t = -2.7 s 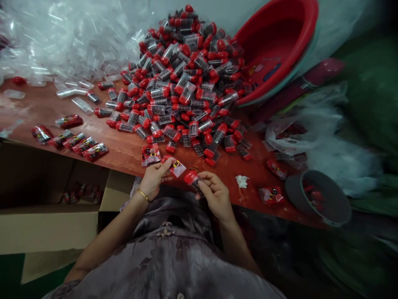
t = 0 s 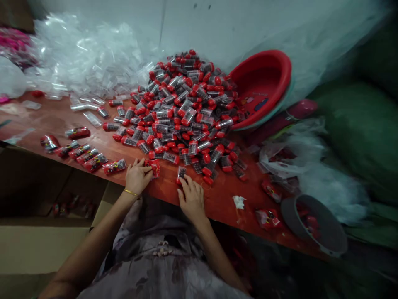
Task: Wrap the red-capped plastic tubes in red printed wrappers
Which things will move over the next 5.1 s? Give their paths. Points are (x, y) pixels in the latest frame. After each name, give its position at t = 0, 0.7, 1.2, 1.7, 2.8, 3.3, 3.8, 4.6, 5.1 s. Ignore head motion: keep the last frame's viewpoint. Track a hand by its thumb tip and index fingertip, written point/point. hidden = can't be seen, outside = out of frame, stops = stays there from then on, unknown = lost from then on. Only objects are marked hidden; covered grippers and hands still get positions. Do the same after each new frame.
red-capped clear tube: (181, 174) (183, 175) (183, 175) (180, 179) (181, 192) (181, 189) (182, 189) (180, 188) (176, 193)
red printed wrapper: (151, 169) (169, 180) (169, 186) (164, 174) (172, 178) (175, 173) (173, 175) (171, 177) (162, 181)
left hand: (152, 171)/(155, 169) (174, 176)/(174, 176) (172, 182)/(169, 186) (164, 172)/(162, 176) (179, 187)/(174, 184) (179, 185)/(176, 184) (180, 184)/(180, 192) (175, 185)/(175, 197) (181, 187)/(183, 184)
right hand: (180, 189)/(179, 178) (176, 179)/(170, 185) (172, 182)/(171, 195) (184, 179)/(178, 175) (180, 197)/(178, 201) (179, 192)/(176, 195) (181, 192)/(177, 194) (178, 190)/(176, 195) (172, 195)/(168, 196)

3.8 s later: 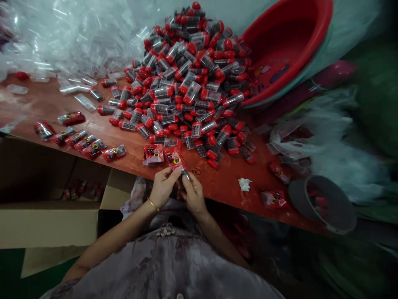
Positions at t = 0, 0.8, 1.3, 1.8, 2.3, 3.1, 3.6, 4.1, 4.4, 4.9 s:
red-capped clear tube: (185, 174) (182, 172) (178, 177) (177, 176) (183, 172) (192, 176) (191, 175) (189, 175) (191, 172) (190, 169)
red printed wrapper: (175, 159) (173, 162) (163, 166) (165, 163) (173, 159) (187, 174) (184, 167) (180, 158) (177, 152) (183, 162)
left hand: (182, 168)/(183, 176) (177, 169)/(178, 181) (183, 171)/(185, 168) (179, 170)/(184, 169) (182, 168)/(181, 165) (189, 181)/(190, 174) (189, 174)/(189, 173) unknown
right hand: (184, 176)/(180, 179) (180, 174)/(178, 179) (174, 179)/(170, 180) (174, 179)/(171, 181) (180, 176)/(178, 171) (191, 179)/(188, 177) (189, 178)/(188, 171) (194, 180)/(192, 177) (196, 178)/(194, 175) (195, 177)/(193, 173)

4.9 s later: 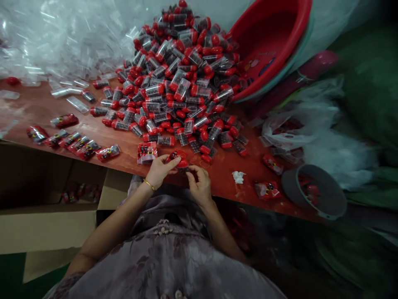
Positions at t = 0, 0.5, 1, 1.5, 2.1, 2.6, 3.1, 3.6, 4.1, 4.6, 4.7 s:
red-capped clear tube: (183, 165) (185, 163) (194, 162) (193, 163) (193, 163) (193, 164) (192, 164) (190, 171) (183, 176) (181, 171) (179, 168)
red printed wrapper: (176, 158) (174, 159) (178, 182) (177, 174) (176, 180) (167, 166) (163, 163) (169, 164) (167, 164) (171, 163) (169, 160)
left hand: (183, 158)/(179, 159) (180, 161)/(178, 162) (180, 182)/(166, 187) (177, 178)/(176, 180) (179, 179)/(178, 179) (171, 165)/(170, 167) (165, 157)/(163, 165) (171, 159)/(170, 169) (172, 161)/(170, 168) (178, 166)/(177, 166) (177, 164)/(176, 165)
right hand: (189, 172)/(187, 169) (191, 168)/(188, 165) (189, 175)/(188, 163) (186, 176)/(183, 176) (181, 177)/(179, 181) (200, 163)/(186, 158) (193, 169)/(196, 163) (187, 176)/(193, 175) (180, 181)/(186, 176) (176, 175)/(181, 170) (175, 174)/(180, 167)

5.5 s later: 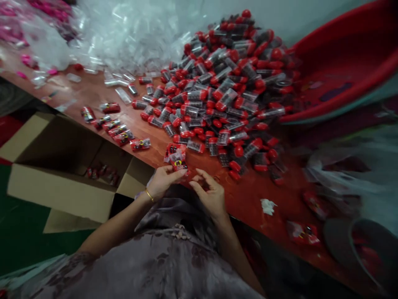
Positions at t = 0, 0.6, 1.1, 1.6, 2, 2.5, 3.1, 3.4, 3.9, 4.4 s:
red-capped clear tube: (141, 145) (134, 146) (122, 140) hidden hidden hidden hidden hidden hidden hidden
red printed wrapper: (141, 145) (134, 146) (122, 140) hidden hidden hidden hidden hidden hidden hidden
red-capped clear tube: (180, 168) (102, 143) hidden hidden hidden hidden hidden hidden hidden hidden
red printed wrapper: (178, 164) (103, 144) hidden hidden hidden hidden hidden hidden hidden hidden
stack of red printed wrappers: (175, 153) (175, 153) (175, 153) (175, 153) (171, 150) (166, 146) (160, 142) (168, 145) (181, 151) (178, 154)
tube in red wrapper: (110, 108) (110, 108) (108, 105) (78, 129) hidden hidden hidden hidden hidden hidden
tube in red wrapper: (111, 125) (111, 125) (111, 125) (73, 146) hidden hidden hidden hidden hidden hidden
tube in red wrapper: (118, 130) (118, 130) (111, 129) (79, 153) hidden hidden hidden hidden hidden hidden
tube in red wrapper: (124, 137) (124, 137) (116, 136) (87, 157) hidden hidden hidden hidden hidden hidden
left hand: (186, 171)/(184, 170) (112, 146)/(113, 145) (106, 110)/(109, 110) (76, 138)/(78, 139) (133, 150)/(135, 143) (172, 160)/(179, 156) (173, 154)/(176, 143) (168, 148)/(170, 139) (176, 154)/(181, 145) (178, 151)/(176, 140)
right hand: (191, 181)/(192, 171) (135, 157)/(138, 132) (113, 151)/(120, 118) (86, 167)/(86, 144) (130, 123)/(131, 109) (157, 128)/(154, 123) (176, 150)/(171, 138) (189, 167)/(187, 155) (180, 159)/(190, 161) (197, 157)/(192, 160)

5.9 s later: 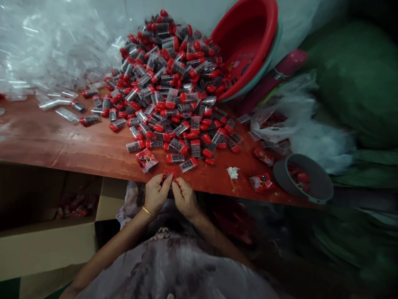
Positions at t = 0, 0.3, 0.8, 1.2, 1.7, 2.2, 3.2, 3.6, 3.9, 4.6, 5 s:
red-capped clear tube: (188, 164) (188, 164) (187, 166) (190, 166) (192, 166) (190, 188) (190, 172) (188, 169) (186, 170) (183, 166) (179, 166)
red printed wrapper: (169, 179) (171, 175) (168, 175) (170, 172) (175, 171) (177, 172) (179, 162) (179, 159) (177, 161) (174, 155) (167, 159)
left hand: (171, 176)/(172, 184) (174, 176)/(173, 177) (170, 173)/(167, 180) (172, 168)/(170, 172) (175, 166)/(173, 168) (177, 167)/(175, 168) (187, 171)/(187, 168) (186, 171)/(189, 171) (187, 167)/(187, 168) (176, 164)/(179, 173) (178, 164)/(182, 172)
right hand: (173, 183)/(173, 190) (180, 179)/(176, 182) (182, 171)/(184, 164) (186, 175)/(198, 167) (193, 174)/(199, 162) (195, 189)/(188, 183) (191, 175)/(192, 173) (191, 172)/(192, 171) (186, 174)/(190, 173) (186, 175)/(184, 176) (183, 177)/(183, 178)

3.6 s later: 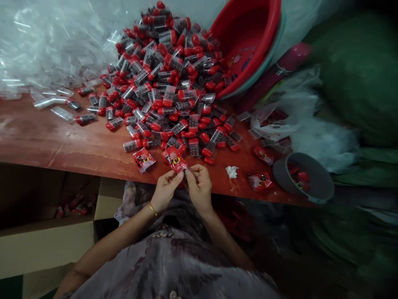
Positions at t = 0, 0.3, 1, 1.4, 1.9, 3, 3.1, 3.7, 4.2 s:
red-capped clear tube: (183, 169) (182, 171) (179, 166) (175, 167) (162, 170) (74, 145) stops
red printed wrapper: (175, 159) (173, 162) (170, 155) (163, 160) (155, 166) (74, 145) stops
red printed wrapper: hidden hidden hidden hidden hidden (146, 158) (146, 159) (157, 157) (155, 167)
left hand: (183, 172)/(186, 171) (184, 167)/(184, 168) (172, 164)/(176, 173) (174, 164)/(179, 172) (172, 174)/(174, 179) (151, 163)/(148, 154) (149, 161)/(148, 155) (159, 164)/(154, 150) (155, 165)/(153, 167)
right hand: (188, 172)/(190, 171) (183, 174)/(187, 173) (183, 175)/(182, 176) (180, 177)/(180, 178) (167, 180)/(170, 179) (175, 168)/(173, 159) (174, 168)/(174, 159) (163, 160)/(160, 168) (169, 170)/(164, 168)

